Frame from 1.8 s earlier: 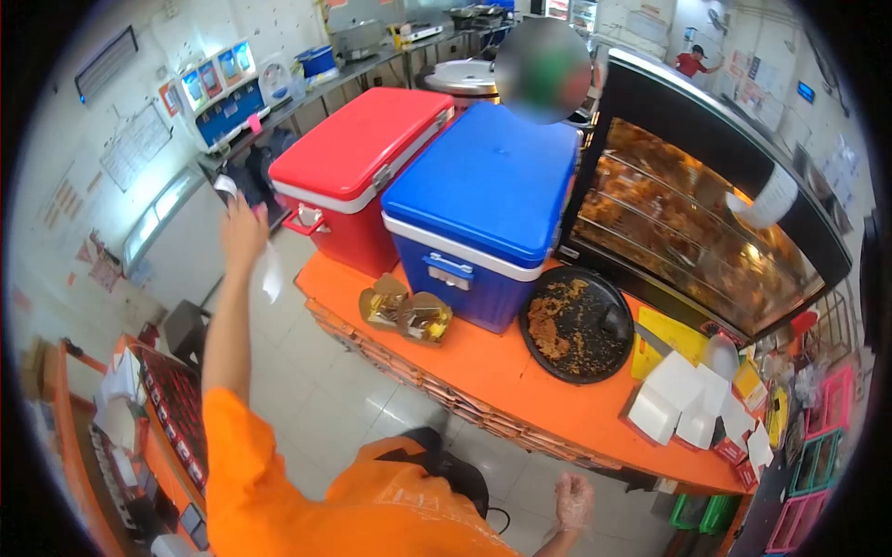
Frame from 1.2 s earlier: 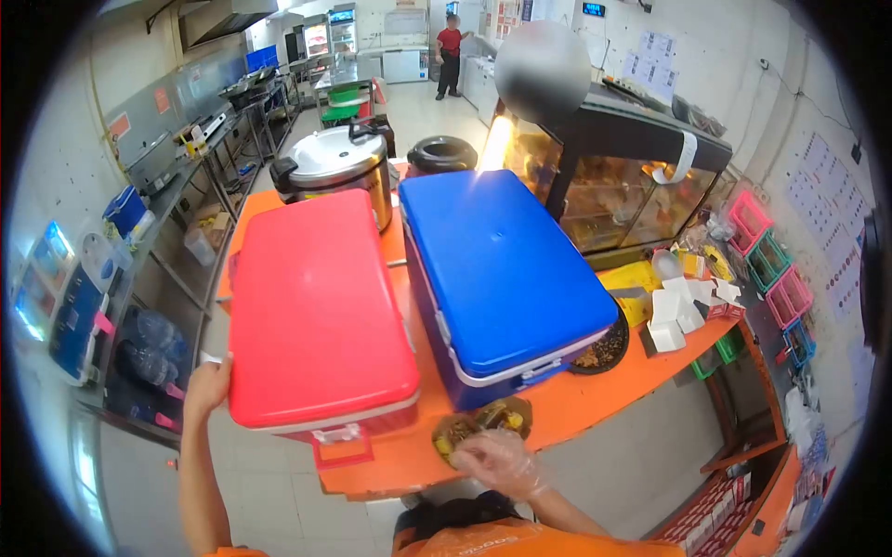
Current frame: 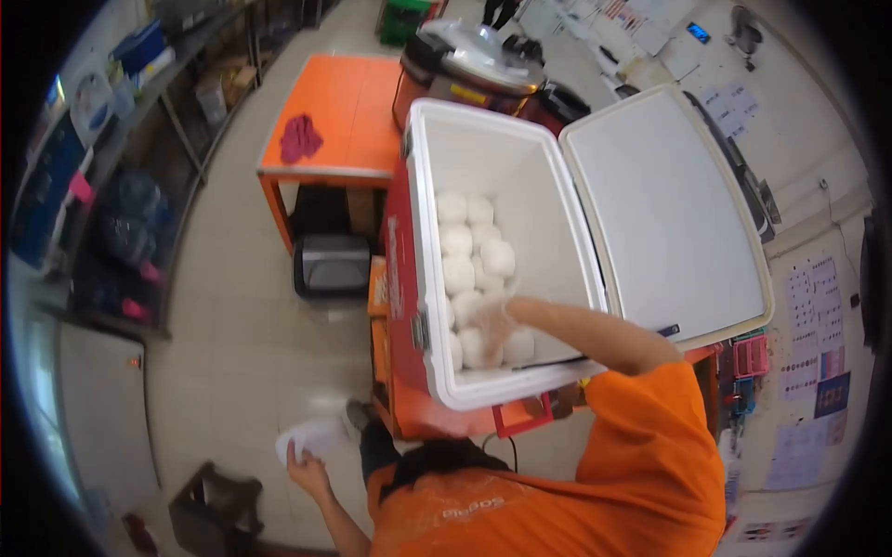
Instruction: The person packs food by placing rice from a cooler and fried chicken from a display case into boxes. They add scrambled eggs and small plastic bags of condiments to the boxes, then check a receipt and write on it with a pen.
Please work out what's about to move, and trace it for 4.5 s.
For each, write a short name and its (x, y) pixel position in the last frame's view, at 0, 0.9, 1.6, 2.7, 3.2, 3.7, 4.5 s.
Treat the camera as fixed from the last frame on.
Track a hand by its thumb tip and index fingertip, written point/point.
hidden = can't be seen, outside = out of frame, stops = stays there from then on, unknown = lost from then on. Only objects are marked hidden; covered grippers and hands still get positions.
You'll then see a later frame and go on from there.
long white paper receipt: (309, 440) hidden hidden (676, 403) (695, 381) (717, 372) (583, 497)
wrapped white rice ball: hidden hidden (654, 406) (679, 336) stops
wrapped white rice ball: hidden hidden (691, 381) hidden (709, 333) (691, 331) (691, 331)
wrapped white rice ball: hidden hidden hidden hidden (710, 389) (703, 346) hidden
left hand: (306, 442)/(292, 430) (441, 338)/(453, 328) (475, 356)/(485, 338) (684, 393)/(659, 376) (709, 386)/(684, 379) (720, 351)/(714, 345) (576, 504)/(565, 509)
right hand: (488, 358)/(472, 325) (491, 341)/(475, 307) (680, 448)/(691, 381) (689, 343)/(683, 324) (708, 338)/(705, 327) (717, 340)/(712, 337) (718, 321)/(715, 319)

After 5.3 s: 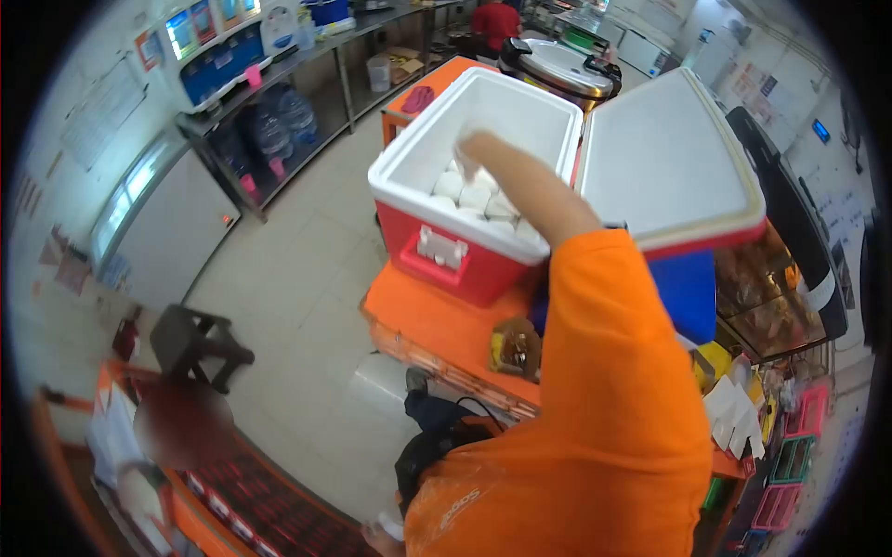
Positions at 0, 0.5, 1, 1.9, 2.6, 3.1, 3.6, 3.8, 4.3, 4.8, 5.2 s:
long white paper receipt: (390, 526) (344, 415) (301, 163) (445, 373) (684, 509) (720, 494) (741, 483) (740, 463) (686, 431) (712, 320) (705, 297)
red cooler with hinged lid: (477, 181) (477, 181) (477, 181) (475, 151) (466, 133) stops
wrapped white rice ball: hidden (500, 199) (324, 154) (418, 401) outside outside (747, 448) hidden hidden hidden hidden
sliding glass display case door: (711, 244) (711, 244) (711, 244) (711, 244) (711, 244) (711, 244) (711, 244) (711, 244) (734, 257) (790, 300) (790, 300)
left hand: (376, 516)/(365, 511) (299, 446)/(299, 442) (269, 167)/(316, 175) (408, 407)/(450, 375) (700, 511)/(703, 507) (749, 458)/(750, 455) (745, 475)/(749, 466) (743, 451)/(742, 438) (686, 416)/(675, 405) (712, 313)/(704, 302) (705, 287)/(701, 279)
right hand: (452, 162)/(462, 148) (505, 213)/(501, 185) (329, 156)/(340, 145) (488, 181)/(520, 160) outside/(599, 555) outside (750, 446)/(751, 442) (761, 433)/(759, 432) (722, 276)/(722, 260) (718, 246)/(723, 227) (745, 255)/(740, 244)

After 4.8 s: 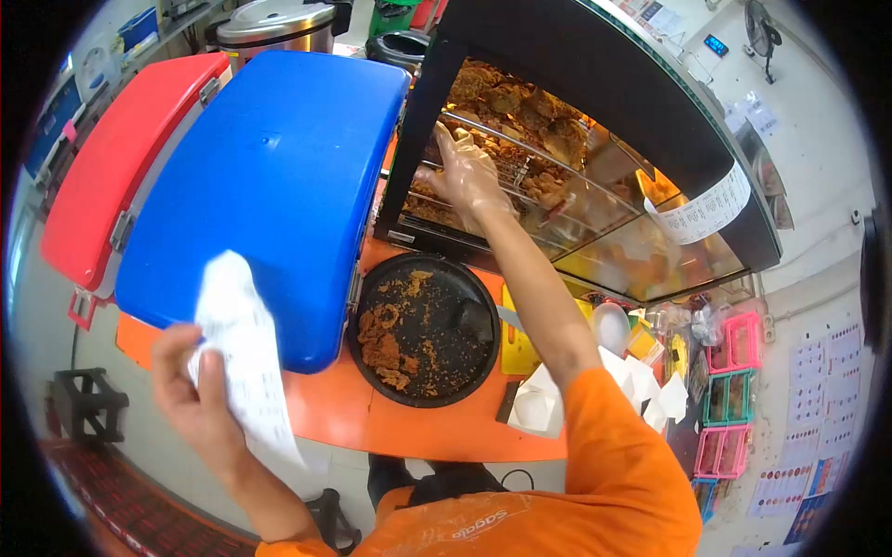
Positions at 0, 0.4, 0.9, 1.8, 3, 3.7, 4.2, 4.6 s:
long white paper receipt: (247, 355) (260, 302) (261, 301) (260, 299) (261, 303) stops
fried chicken piece: hidden (470, 176) (507, 168) (484, 185) (510, 201) (448, 368) stops
fried chicken piece: hidden hidden hidden hidden hidden hidden (531, 160) (520, 184)
left hand: (210, 351)/(188, 333) (229, 290)/(219, 276) (231, 293)/(225, 284) (236, 301)/(231, 294) (231, 301)/(227, 293) (221, 304)/(215, 292) stops
right hand: (439, 165)/(448, 131) (500, 165)/(495, 149) (509, 156)/(516, 159) (481, 179)/(484, 165) (535, 194)/(528, 176) (531, 157)/(555, 156) (523, 160)/(544, 152) (520, 187)/(536, 169)

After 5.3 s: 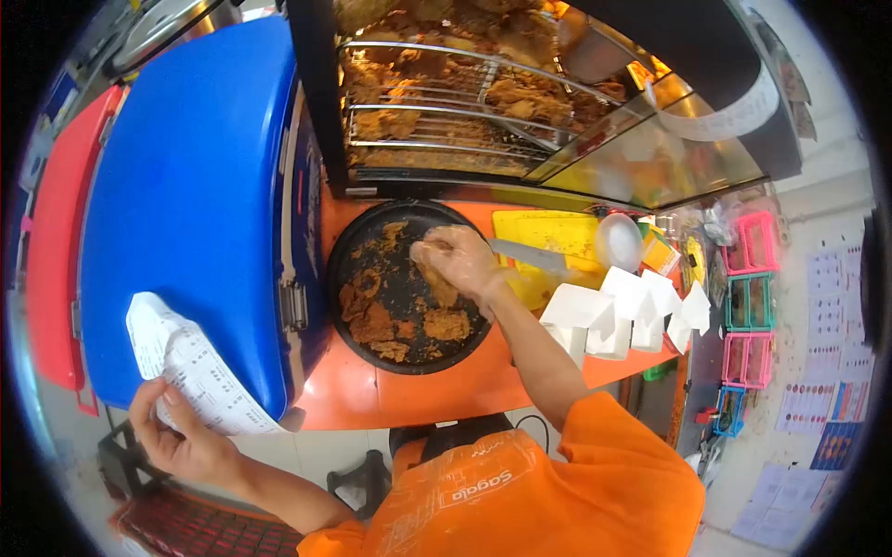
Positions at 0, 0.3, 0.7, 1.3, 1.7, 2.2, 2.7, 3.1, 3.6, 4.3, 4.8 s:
long white paper receipt: (195, 366) (194, 370) (196, 371) (193, 369) (191, 367) (192, 371) (258, 447) (378, 498) (400, 506) (400, 506) (407, 511)
fried chicken piece: (438, 278) (400, 282) stops
fried chicken piece: hidden (396, 118) (446, 167) (422, 228) stops
fried chicken piece: hidden hidden hidden (410, 104) (417, 139) (442, 296) stops
black stone pestle: (460, 263) (460, 263) (460, 263) (460, 263) (460, 263) (460, 263) (435, 265) (386, 273) (399, 244) (399, 270) (416, 233)
left hand: (162, 385)/(156, 377) (163, 389)/(155, 381) (164, 390)/(155, 382) (165, 394)/(156, 387) (166, 394)/(158, 388) (156, 385)/(145, 377) (235, 465)/(238, 476) (364, 496)/(366, 496) (378, 495)/(379, 493) (380, 493)/(381, 491) (391, 503)/(391, 502)
right hand: (418, 238)/(424, 245) (394, 115)/(421, 118) (450, 142)/(429, 146) (398, 105)/(424, 101) (434, 120)/(435, 118) (454, 290)/(461, 251) (466, 280)/(445, 242) (399, 277)/(387, 243) (394, 252)/(400, 225) (402, 290)/(404, 261) (419, 228)/(416, 205)

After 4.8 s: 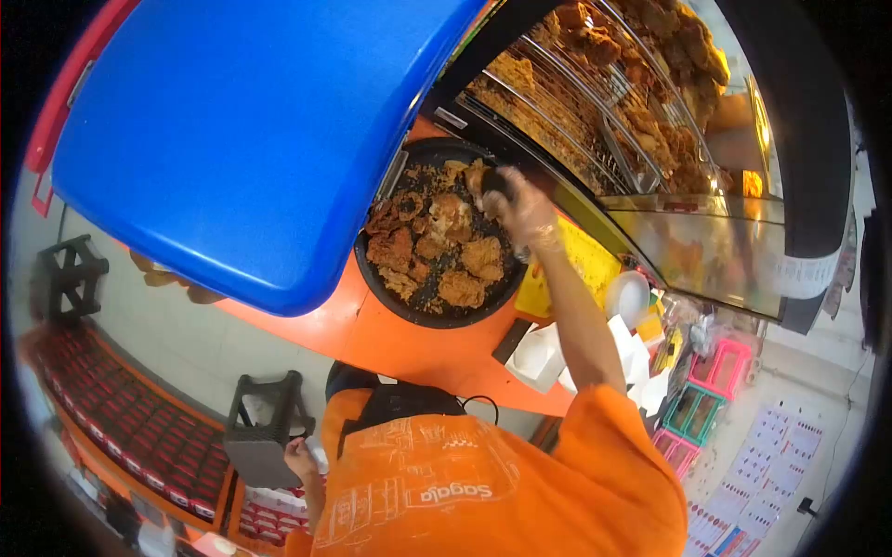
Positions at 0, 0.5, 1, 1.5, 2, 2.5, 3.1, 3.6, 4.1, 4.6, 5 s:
long white paper receipt: (316, 453) (314, 446) (313, 443) (314, 443) (312, 440) (315, 446) (312, 446) (313, 444) (311, 443) (304, 431) (313, 428)
fried chicken piece: (461, 288) (461, 288) (461, 288) (461, 288) (461, 288) (461, 288) (461, 288) (440, 285) (468, 278) (511, 336) (578, 375)
black stone pestle: (495, 187) (507, 173) (481, 255) (507, 253) (491, 271) (446, 284) (475, 254) (482, 210) stops
left hand: (303, 438)/(304, 437) (303, 425)/(303, 426) (300, 426)/(302, 425) (304, 425)/(305, 423) (301, 419)/(302, 418) (305, 425)/(306, 424) (303, 427)/(303, 425) (303, 428)/(304, 428) (301, 426)/(303, 426) (296, 412)/(297, 411) (305, 401)/(305, 398)
right hand: (497, 184)/(504, 161) (493, 183)/(506, 160) (480, 264)/(490, 242) (505, 260)/(514, 235) (487, 286)/(497, 260) (451, 292)/(460, 268) (481, 246)/(483, 227) (441, 292)/(458, 257) (457, 280)/(463, 271) (541, 352)/(533, 305) (578, 369)/(581, 365)

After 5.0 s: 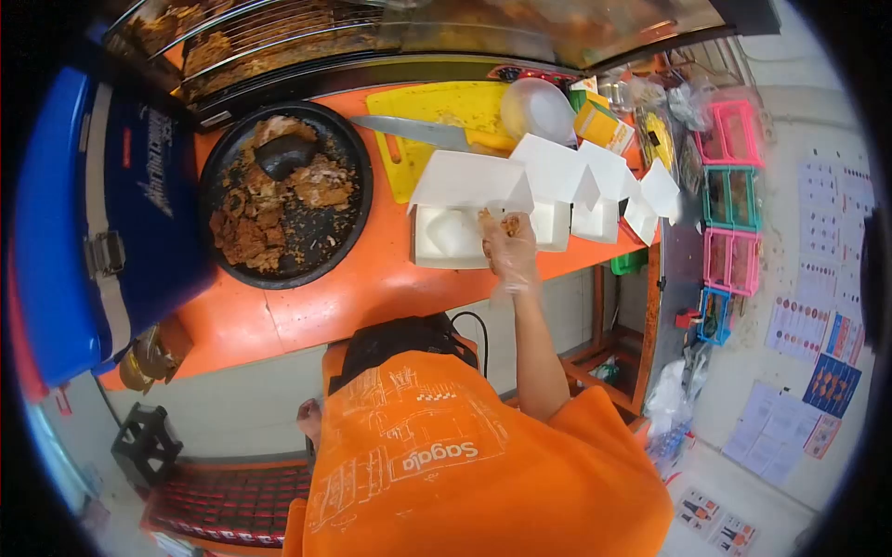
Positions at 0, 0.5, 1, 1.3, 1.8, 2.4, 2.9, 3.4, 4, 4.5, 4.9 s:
long white paper receipt: (328, 417) (330, 408) (333, 398) (341, 416) (342, 432) (340, 428) (339, 425) hidden hidden hidden hidden
fried chicken piece: (507, 227) (487, 233) (475, 233) stops
fried chicken piece: (259, 181) (259, 181) (259, 181) (259, 181) (259, 181) (259, 181) (259, 181) (259, 181) (259, 181) (261, 209) (271, 180)
fried chicken piece: (322, 184) (322, 184) (322, 184) (322, 184) (311, 193) (572, 217) (517, 227) stops
black stone pestle: (284, 155) (284, 155) (284, 155) (284, 155) (284, 155) (284, 155) (272, 162) (311, 192) (318, 235) hidden hidden
left hand: (310, 398)/(311, 396) (314, 390)/(315, 387) (320, 385)/(320, 384) (325, 401)/(324, 401) (327, 422)/(330, 421) (310, 386)/(311, 387) (322, 417)/(321, 416) (344, 417)/(346, 416) (334, 414)/(337, 413) (341, 416)/(344, 417) (334, 420)/(337, 419)
right hand: (477, 223)/(488, 215) (498, 232)/(507, 217) (480, 230)/(485, 224) (369, 226)/(385, 193) (299, 199)/(313, 179) (570, 200)/(557, 206) (291, 171)/(271, 129) (320, 206)/(300, 163) (256, 218)/(256, 154) (251, 223)/(240, 186) (257, 185)/(245, 159)

